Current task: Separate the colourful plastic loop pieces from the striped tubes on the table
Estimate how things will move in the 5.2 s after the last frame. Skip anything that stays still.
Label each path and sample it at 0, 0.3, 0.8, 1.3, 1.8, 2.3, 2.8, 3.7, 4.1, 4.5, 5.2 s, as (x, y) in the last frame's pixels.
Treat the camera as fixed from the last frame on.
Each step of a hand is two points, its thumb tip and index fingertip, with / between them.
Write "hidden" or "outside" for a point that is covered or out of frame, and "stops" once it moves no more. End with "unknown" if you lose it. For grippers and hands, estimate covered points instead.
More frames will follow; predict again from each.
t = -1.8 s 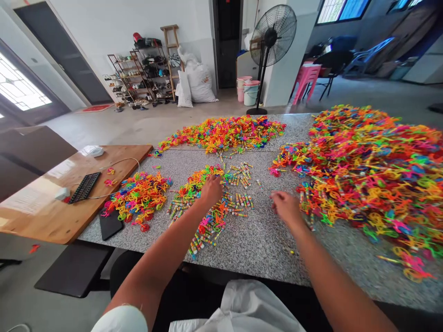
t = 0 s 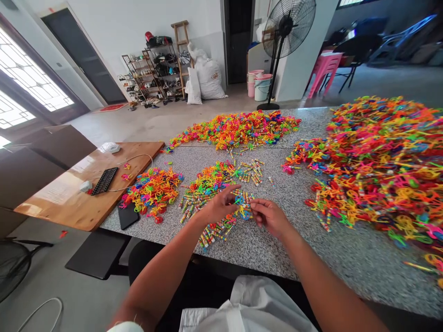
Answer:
green and teal plastic loop piece: hidden hidden hidden hidden (236, 169) (242, 191) (191, 178) (122, 160) stops
striped tube: hidden hidden hidden hidden hidden (256, 190) (260, 208) (238, 202) (243, 200) (245, 205) (248, 212)
green and blue plastic loop piece: hidden hidden hidden hidden hidden hidden hidden (227, 197) (231, 203) (233, 201) (238, 209)
left hand: (241, 208)/(243, 188) (242, 211)/(244, 190) (238, 210)/(242, 187) (235, 177)/(237, 172) (236, 174)/(235, 171) (243, 200)/(240, 197) unknown
right hand: (251, 205)/(250, 206) (250, 208)/(253, 212) (247, 209)/(249, 215) (308, 177)/(304, 182) (268, 188)/(267, 186) (257, 193)/(256, 192) (263, 212)/(263, 211) (242, 205)/(241, 204) (248, 204)/(246, 201) (249, 207)/(246, 205) (249, 213)/(246, 212)

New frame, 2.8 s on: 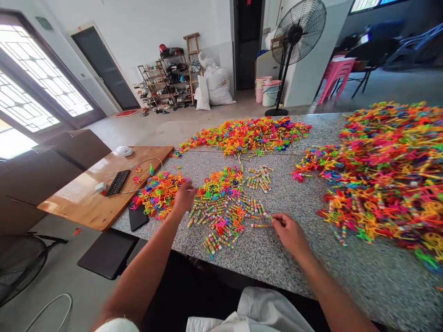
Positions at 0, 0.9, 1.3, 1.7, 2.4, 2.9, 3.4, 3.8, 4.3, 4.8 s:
green and teal plastic loop piece: (201, 184) (135, 165) stops
striped tube: (268, 216) (246, 209) (251, 208) (253, 212) (256, 220) (305, 202) hidden hidden hidden hidden
green and blue plastic loop piece: hidden (235, 203) (238, 210) (241, 208) (246, 216) (299, 193) hidden hidden hidden hidden
right hand: (271, 220)/(271, 219) (250, 212)/(249, 211) (256, 211)/(254, 208) (257, 214)/(254, 213) (257, 221)/(254, 219) (308, 203)/(306, 203) (260, 207)/(260, 208) (264, 207)/(264, 210) (261, 216)/(264, 214) (261, 207)/(263, 206)

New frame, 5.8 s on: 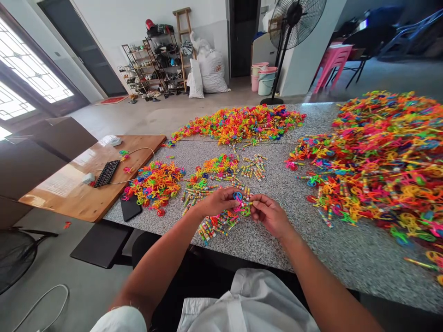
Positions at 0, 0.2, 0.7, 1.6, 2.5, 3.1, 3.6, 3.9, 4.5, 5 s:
striped tube: (250, 203) (251, 203) (293, 186) hidden hidden hidden hidden hidden hidden hidden
blue and pink plastic loop piece: (239, 199) (240, 200) (283, 179) hidden hidden hidden hidden hidden hidden hidden
orange and blue plastic loop piece: hidden hidden hidden (242, 202) (242, 213) (276, 182) hidden hidden hidden hidden
striped tube: hidden hidden hidden (252, 201) (249, 211) (285, 188) hidden hidden hidden hidden
striped tube: hidden hidden hidden hidden hidden hidden (242, 207) (257, 212) (251, 220) (253, 210)
pink and green plastic loop piece: hidden hidden hidden hidden hidden hidden hidden (240, 226) (238, 198) (248, 201)
left hand: (243, 205)/(246, 199) (243, 206)/(244, 201) (228, 193)/(231, 186) (239, 204)/(235, 204) (242, 221)/(234, 216) (235, 204)/(236, 202) (231, 196)/(232, 196) (242, 231)/(239, 220) (242, 199)/(240, 200) (246, 201)/(248, 198)
right hand: (253, 203)/(251, 201) (254, 203)/(251, 202) (290, 188)/(289, 186) (254, 198)/(252, 198) (250, 211)/(247, 212) (285, 190)/(282, 189) (247, 212)/(246, 211) (256, 215)/(257, 215) (254, 225)/(255, 225) (258, 215)/(256, 214)

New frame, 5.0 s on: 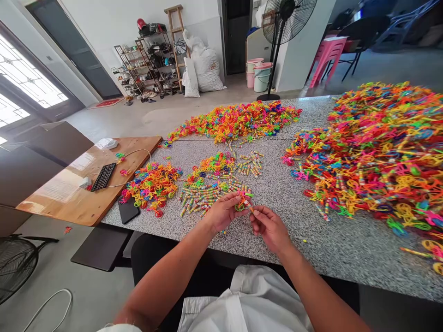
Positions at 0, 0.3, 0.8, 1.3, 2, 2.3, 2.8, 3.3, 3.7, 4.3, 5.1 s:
pink, blue and red plastic loop piece: hidden hidden hidden hidden (213, 195) (223, 201) (227, 202) (230, 204) (232, 200) (234, 204) (243, 206)
striped tube: hidden hidden hidden hidden (233, 204) (233, 208) (236, 209) (238, 210) (241, 207) (244, 207) (251, 206)
left hand: (242, 198)/(244, 195) (244, 202)/(246, 200) (249, 202)/(248, 206) (219, 200)/(220, 198) (218, 201)/(214, 200) (225, 201)/(223, 201) (229, 203)/(226, 202) (233, 206)/(228, 204) (234, 204)/(233, 203) (238, 205)/(233, 207) unknown
right hand: (254, 212)/(253, 212) (256, 212)/(255, 211) (255, 216)/(253, 215) (286, 194)/(284, 193) (233, 204)/(234, 205) (234, 206)/(234, 205) (237, 207)/(236, 206) (239, 207)/(239, 207) (242, 203)/(240, 204) (246, 206)/(244, 206) (250, 206)/(250, 205)

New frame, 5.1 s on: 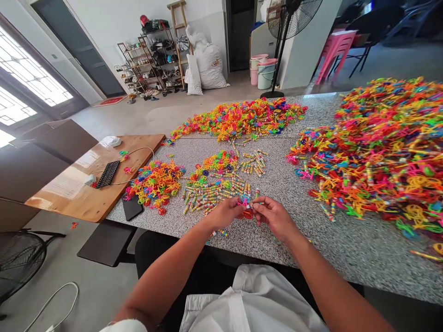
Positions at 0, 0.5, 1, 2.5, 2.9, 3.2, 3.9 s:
striped tube: hidden (291, 216) (269, 209) (257, 199) (256, 204) (256, 208) hidden
yellow and blue plastic loop piece: hidden hidden (220, 174) (246, 198) (246, 201) (249, 206) hidden
right hand: (255, 206)/(253, 204) (294, 206)/(296, 205) (267, 207)/(270, 207) (258, 204)/(258, 202) (259, 206)/(257, 203) (260, 210)/(257, 207) (255, 196)/(257, 196)

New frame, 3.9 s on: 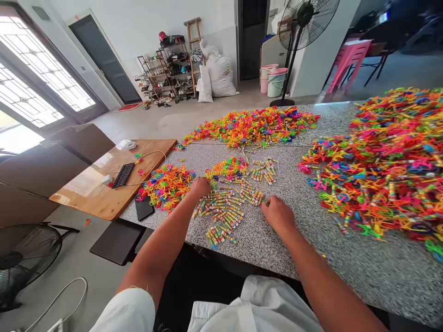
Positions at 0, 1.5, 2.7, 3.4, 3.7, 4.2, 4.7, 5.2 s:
striped tube: (267, 202) (251, 206) hidden hidden hidden hidden hidden hidden
orange and green plastic loop piece: hidden hidden hidden (236, 196) (238, 201) (243, 209) stops
striped tube: hidden hidden (250, 195) (252, 192) (254, 193) (246, 204) (246, 206) (247, 208)
left hand: (210, 188)/(209, 188) (244, 215)/(239, 216) unknown
right hand: (264, 204)/(267, 204) (251, 206)/(250, 209) (248, 198)/(252, 201) (250, 195)/(251, 192) (249, 195)/(249, 194) (247, 201)/(251, 206) stops

